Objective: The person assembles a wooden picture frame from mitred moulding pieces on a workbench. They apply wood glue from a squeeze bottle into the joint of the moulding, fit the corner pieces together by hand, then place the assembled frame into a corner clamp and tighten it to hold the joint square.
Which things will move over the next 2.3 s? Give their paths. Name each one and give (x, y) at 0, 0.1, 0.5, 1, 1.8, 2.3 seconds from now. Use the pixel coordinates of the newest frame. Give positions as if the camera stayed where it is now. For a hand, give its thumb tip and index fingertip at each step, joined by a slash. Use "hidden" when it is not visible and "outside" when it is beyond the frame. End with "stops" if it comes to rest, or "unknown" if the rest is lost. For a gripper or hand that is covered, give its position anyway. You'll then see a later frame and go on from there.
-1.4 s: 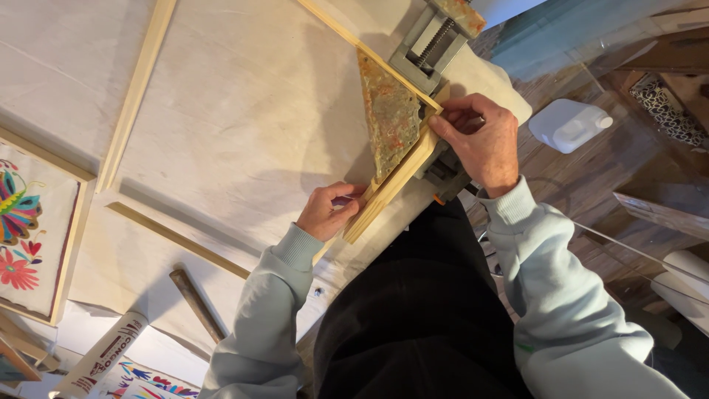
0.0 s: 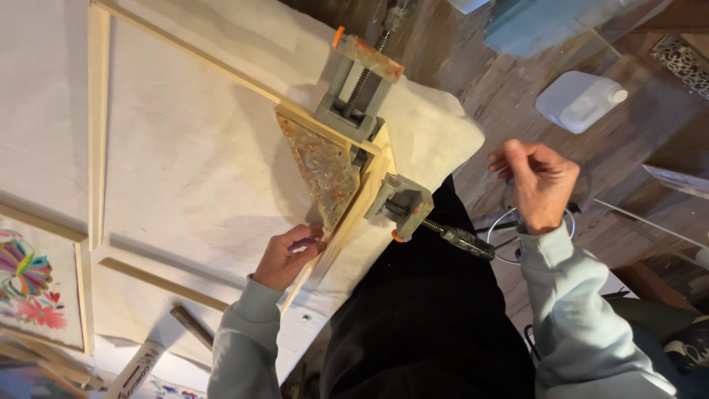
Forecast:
long wooden moulding strip: (331, 233) (329, 233) (327, 237) (322, 237) (322, 244) (319, 249)
left hand: (316, 248)/(321, 230) (316, 248)/(321, 232) (317, 250)/(319, 236) (312, 252)/(314, 237) stops
right hand: (514, 139)/(502, 153) (524, 138)/(499, 166) (398, 185)/(399, 147) (410, 181)/(414, 152) (450, 235)/(448, 213) (358, 241)/(391, 200)

